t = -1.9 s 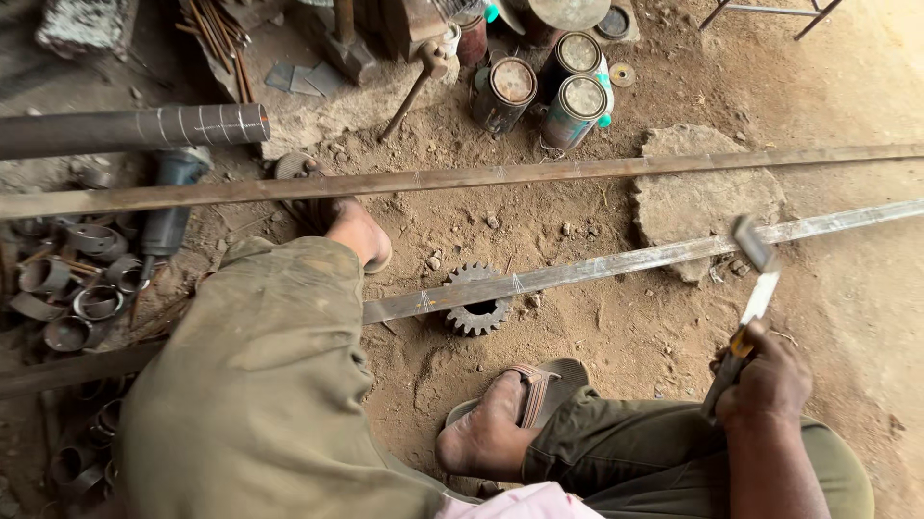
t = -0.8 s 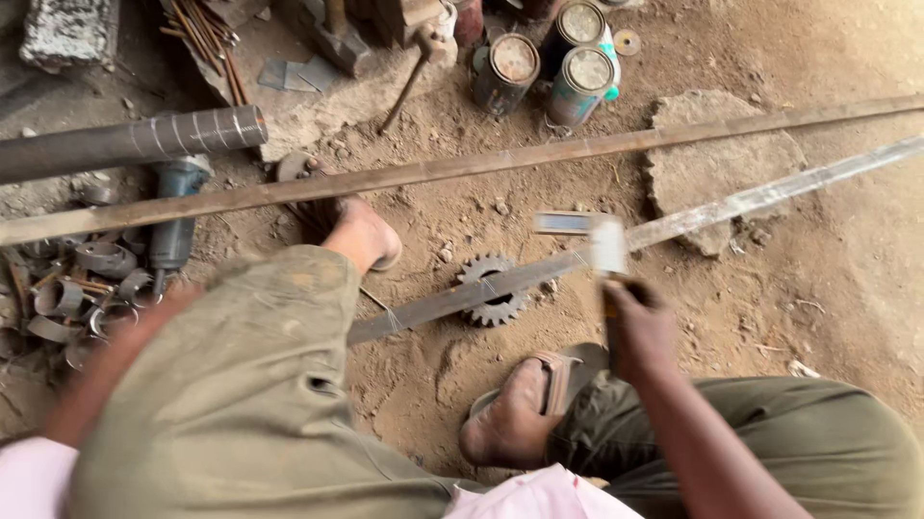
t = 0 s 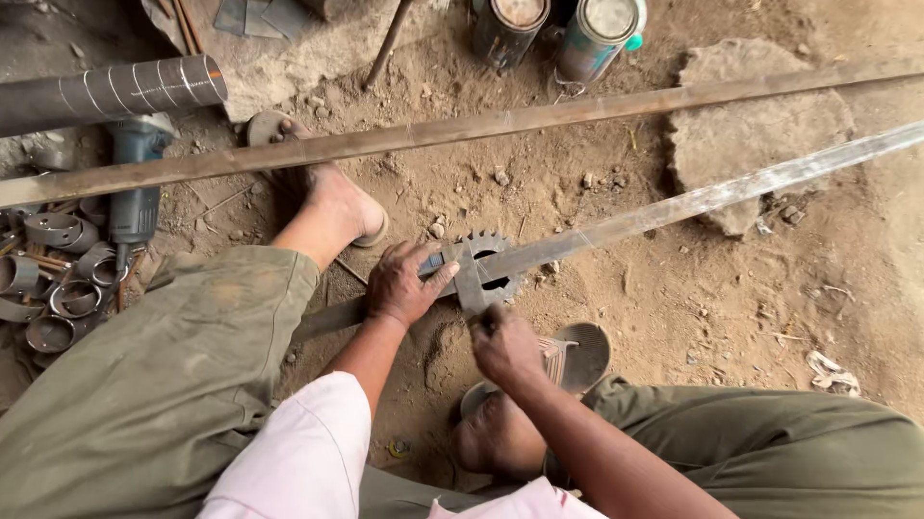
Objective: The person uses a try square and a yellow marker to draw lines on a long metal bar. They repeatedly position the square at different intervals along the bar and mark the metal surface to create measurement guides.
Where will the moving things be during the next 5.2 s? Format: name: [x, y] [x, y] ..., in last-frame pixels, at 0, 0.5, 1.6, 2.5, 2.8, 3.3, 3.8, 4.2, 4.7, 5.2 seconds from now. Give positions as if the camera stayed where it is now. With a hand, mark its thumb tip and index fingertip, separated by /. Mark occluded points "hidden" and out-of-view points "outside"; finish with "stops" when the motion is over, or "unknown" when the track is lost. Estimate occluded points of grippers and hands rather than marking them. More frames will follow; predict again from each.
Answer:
small yellow marker: [494, 290] [535, 268] hidden [511, 274] [514, 268] [512, 267] [513, 266] [511, 264] hidden hidden
right hand: [476, 317]/[486, 320] [531, 271]/[533, 279] [483, 255]/[493, 255] [509, 278]/[516, 279] [515, 274]/[519, 275] [512, 272]/[516, 274] [514, 273]/[518, 273] [512, 271]/[515, 272] [470, 277]/[477, 281] [470, 261]/[476, 256]

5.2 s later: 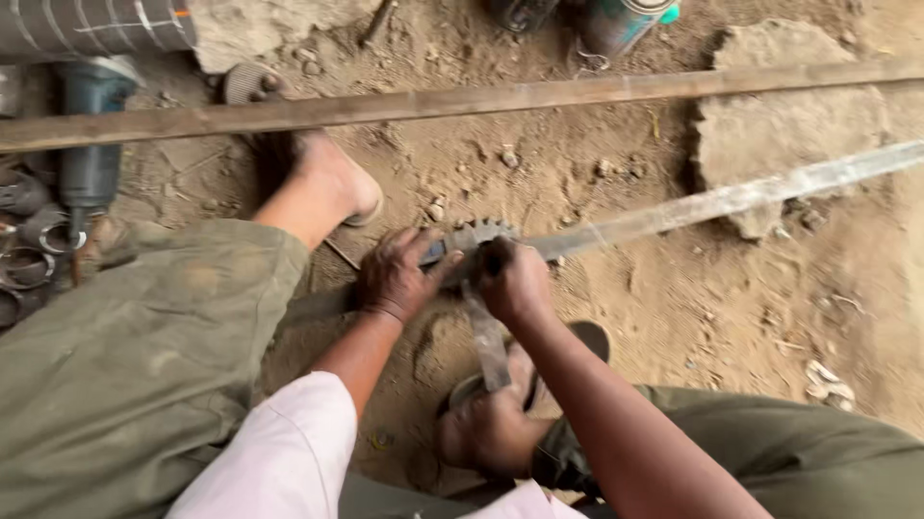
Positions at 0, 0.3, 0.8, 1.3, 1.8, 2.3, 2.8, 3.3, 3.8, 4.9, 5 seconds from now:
steel try square: [475, 300] [469, 285] [572, 261] [579, 262] stops
small yellow marker: hidden hidden [699, 248] [665, 231] [650, 234] [643, 234] [627, 237] [626, 237] [623, 237] hidden hidden
left hand: [459, 257]/[435, 232] [459, 264]/[435, 239] [558, 235]/[530, 210] [568, 239]/[543, 213] [566, 235]/[542, 213] [566, 235]/[538, 212] [567, 236]/[540, 212] stops
right hand: [480, 263]/[486, 257] [527, 334]/[527, 331] [695, 257]/[691, 266] [666, 238]/[663, 248] [651, 242]/[648, 248] [644, 242]/[641, 247] [628, 242]/[625, 247] [629, 243]/[625, 247] [625, 244]/[623, 248] [600, 271]/[603, 278] [619, 266]/[619, 268]

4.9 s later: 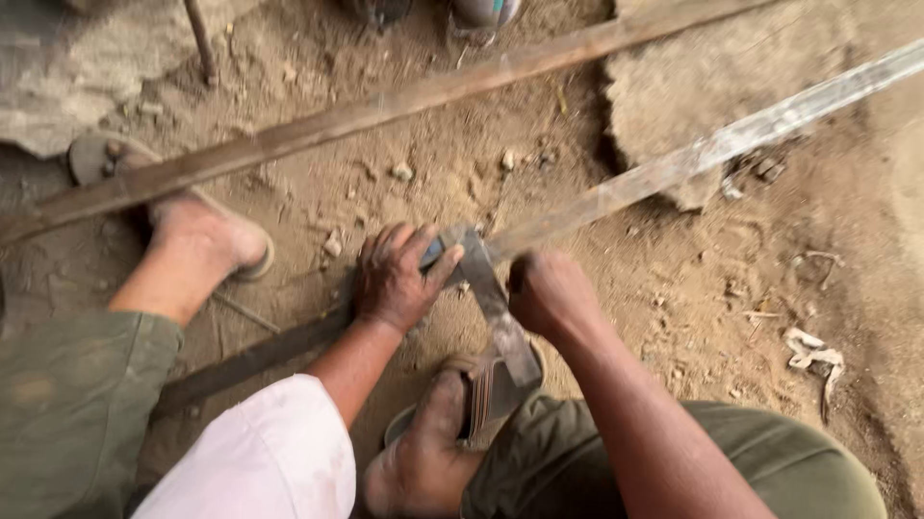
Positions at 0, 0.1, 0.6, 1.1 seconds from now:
right hand: [507, 278]/[514, 283] [523, 270]/[528, 270] [520, 240]/[521, 238] [508, 284]/[506, 287]

